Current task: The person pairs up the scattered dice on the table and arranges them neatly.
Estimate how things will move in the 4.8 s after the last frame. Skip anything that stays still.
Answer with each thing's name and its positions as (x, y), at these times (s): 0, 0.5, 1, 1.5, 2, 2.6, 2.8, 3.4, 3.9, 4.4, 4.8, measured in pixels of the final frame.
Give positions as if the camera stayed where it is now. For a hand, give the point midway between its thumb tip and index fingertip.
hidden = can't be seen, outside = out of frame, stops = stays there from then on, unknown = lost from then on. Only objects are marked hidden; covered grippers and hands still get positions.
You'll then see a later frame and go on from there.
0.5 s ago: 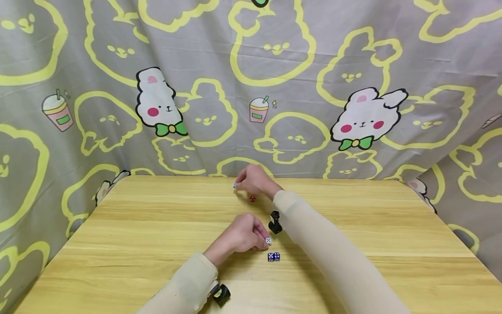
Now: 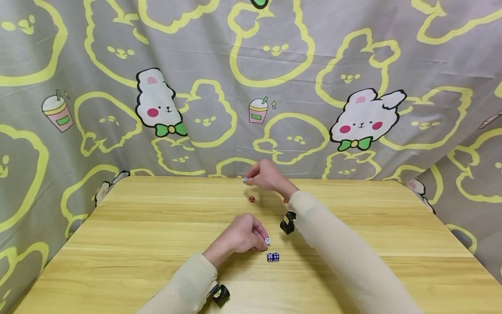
white die: (245, 180) (252, 183) (262, 191) (274, 206) (277, 228) (275, 242) stops
left hand: (267, 249) (267, 248) (267, 249) (267, 249) (267, 249) (267, 248) (267, 249) (268, 248) (269, 248) (265, 239) (256, 219)
right hand: (245, 183) (253, 185) (262, 194) (275, 209) (278, 232) (277, 248) stops

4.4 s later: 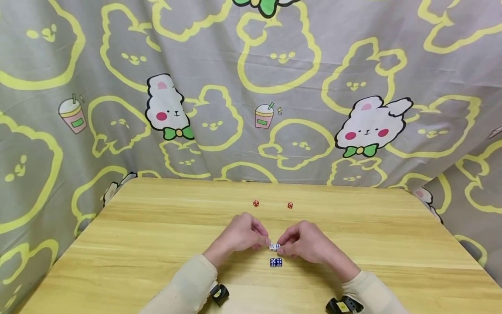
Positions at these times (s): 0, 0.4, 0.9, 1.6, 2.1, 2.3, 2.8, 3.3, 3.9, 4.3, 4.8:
red die: (256, 203) (256, 203) (256, 203) (257, 203) (257, 203) (257, 202) (263, 211) (269, 225) (272, 232) stops
left hand: (269, 244) (259, 223) (257, 206) (258, 207) (257, 207) (257, 207) (263, 215) (270, 230) (273, 238) stops
right hand: (278, 253) (279, 253) (278, 252) (279, 251) (279, 252) (279, 251) (278, 251) (278, 251) (278, 252) (278, 252) (282, 240)

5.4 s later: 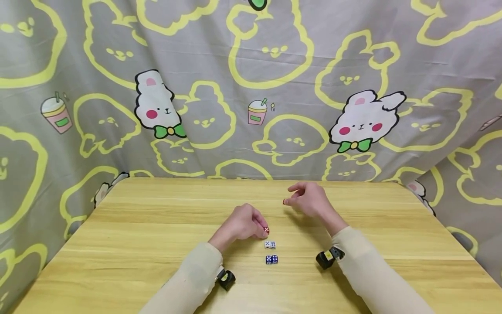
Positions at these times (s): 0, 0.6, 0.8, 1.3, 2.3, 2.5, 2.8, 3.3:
red die: (285, 201) (285, 201) (285, 201) (285, 201) (284, 208) (284, 210) (281, 214) hidden
right hand: (287, 197) (287, 204) (286, 204) (286, 205) (285, 212) (284, 214) (282, 220) unknown

